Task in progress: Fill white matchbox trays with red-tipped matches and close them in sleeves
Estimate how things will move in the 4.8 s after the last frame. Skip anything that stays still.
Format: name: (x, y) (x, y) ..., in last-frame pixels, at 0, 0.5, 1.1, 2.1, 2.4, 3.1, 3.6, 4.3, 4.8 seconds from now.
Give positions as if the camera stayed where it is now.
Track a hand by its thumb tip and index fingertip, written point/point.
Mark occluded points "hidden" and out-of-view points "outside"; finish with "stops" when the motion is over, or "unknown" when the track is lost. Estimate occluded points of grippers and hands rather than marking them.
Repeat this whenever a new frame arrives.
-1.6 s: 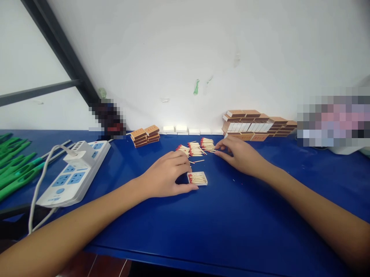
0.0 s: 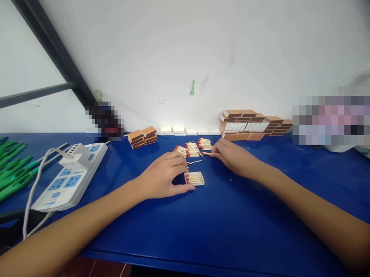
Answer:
white matchbox tray filled with matches: (194, 178) (192, 173) (194, 176) (194, 177) (194, 177) (195, 178) (195, 179) (202, 175) (202, 176)
small bunch of red-tipped matches: (207, 153) (199, 164) (195, 176) hidden hidden hidden hidden hidden hidden
left hand: (196, 190)/(189, 175) (195, 183)/(188, 171) (196, 187)/(190, 174) (196, 187)/(190, 175) (197, 187)/(190, 175) (196, 188)/(191, 176) (197, 189)/(190, 176) (203, 185)/(193, 176) (204, 186)/(195, 174)
right hand: (211, 153)/(215, 156) (205, 163)/(209, 166) (200, 175)/(202, 173) (203, 175)/(210, 179) (203, 176)/(208, 181) (202, 175)/(207, 177) (200, 177)/(201, 178) (206, 173)/(205, 175) (204, 175)/(205, 177)

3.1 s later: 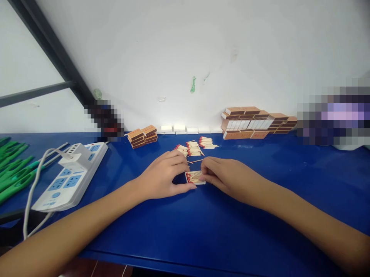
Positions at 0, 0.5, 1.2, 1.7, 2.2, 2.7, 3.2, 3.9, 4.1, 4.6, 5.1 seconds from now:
white matchbox tray filled with matches: (195, 178) (196, 179) (203, 175) (203, 176) (204, 177) (200, 172) (205, 180) (202, 175) stops
small bunch of red-tipped matches: hidden hidden hidden hidden hidden hidden hidden (207, 151) (208, 155) (204, 163) (200, 172)
left hand: (197, 189)/(191, 176) (198, 190)/(191, 176) (204, 185)/(194, 175) (205, 186)/(196, 174) (207, 188)/(198, 174) (203, 182)/(194, 169) (207, 192)/(196, 178) (203, 186)/(194, 173) (202, 183)/(194, 172) stops
right hand: (203, 175)/(208, 177) (201, 177)/(202, 178) (207, 173)/(206, 174) (205, 175)/(206, 177) (206, 176)/(211, 178) (216, 154)/(217, 156) (205, 153)/(209, 156) (213, 152)/(219, 158) (215, 158)/(219, 162) (214, 158)/(216, 161) (202, 171)/(203, 173)

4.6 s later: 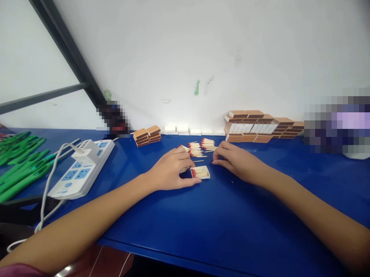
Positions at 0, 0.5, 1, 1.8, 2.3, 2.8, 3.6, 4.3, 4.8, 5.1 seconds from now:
small bunch of red-tipped matches: (204, 163) (199, 172) hidden hidden hidden hidden hidden hidden hidden hidden
small bunch of red-tipped matches: hidden hidden hidden hidden (207, 148) (209, 151) (199, 171) hidden hidden hidden
right hand: (214, 160)/(216, 163) (201, 171)/(202, 173) (202, 171)/(205, 173) (215, 151)/(215, 152) (210, 149)/(211, 149) (212, 150)/(214, 154) (203, 169)/(205, 171) (205, 170)/(207, 174) (204, 170)/(204, 173) (205, 171)/(206, 176)

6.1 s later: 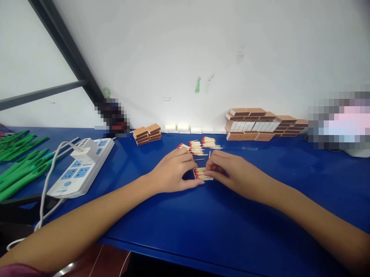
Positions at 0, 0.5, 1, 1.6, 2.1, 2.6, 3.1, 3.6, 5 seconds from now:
white matchbox tray filled with matches: (203, 174) (203, 174) (204, 176) (204, 176) (204, 177) (203, 176) (204, 178) (204, 177) (196, 153)
brown matchbox sleeve: (286, 118) (286, 118) (286, 118) (286, 118) (286, 118) (286, 118) (286, 118) (288, 118) (209, 150)
left hand: (206, 184)/(197, 170) (206, 184)/(197, 170) (205, 185)/(198, 171) (205, 185)/(198, 172) (205, 185)/(198, 172) (205, 186)/(198, 172) (205, 187)/(198, 174) (205, 187)/(199, 173) (196, 161)/(190, 148)
right hand: (208, 171)/(211, 174) (210, 171)/(213, 176) (207, 171)/(209, 176) (205, 172)/(211, 176) (207, 172)/(207, 174) (238, 135)/(246, 142) (297, 119)/(311, 121) (278, 120)/(292, 120) (215, 150)/(220, 157)

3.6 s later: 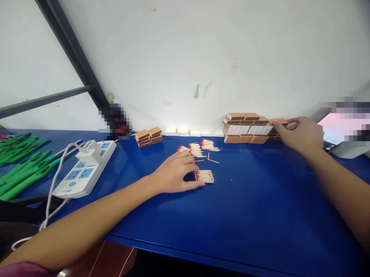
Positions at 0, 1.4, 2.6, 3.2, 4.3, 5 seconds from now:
white matchbox tray filled with matches: (204, 176) (196, 154) hidden hidden hidden hidden
brown matchbox sleeve: (279, 122) (209, 149) (199, 164) (152, 125) stops
left hand: (206, 185)/(199, 173) (197, 161)/(191, 149) (206, 183)/(198, 159) (153, 129)/(148, 126) (157, 132)/(152, 125) (174, 137)/(171, 126)
right hand: (272, 123)/(284, 124) (214, 151)/(219, 157) (203, 164)/(193, 164) (220, 146)/(217, 144) (220, 147)/(227, 158) (219, 149)/(222, 155)

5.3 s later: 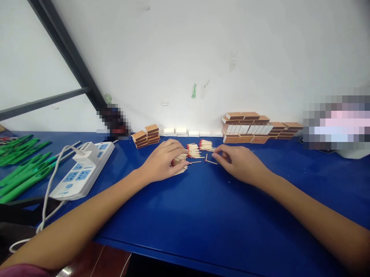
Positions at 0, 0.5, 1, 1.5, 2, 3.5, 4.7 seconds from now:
empty white matchbox tray: (182, 130) (182, 130) (179, 130) (183, 148) (191, 178) (193, 179) (195, 176)
red-tipped match: (212, 162) (212, 162) (212, 162) (212, 162) (212, 162) (200, 171) (196, 178)
left hand: (189, 163)/(191, 154) (190, 166)/(187, 164) (185, 162)/(186, 155) (183, 155)/(182, 146) (195, 188)/(191, 172) (195, 187)/(188, 175) (195, 188)/(187, 173)
right hand: (214, 155)/(217, 157) (218, 147)/(219, 148) (180, 133)/(181, 133) (190, 136)/(192, 138) (208, 158)/(212, 160) (198, 170)/(202, 175) (198, 159)/(202, 163)

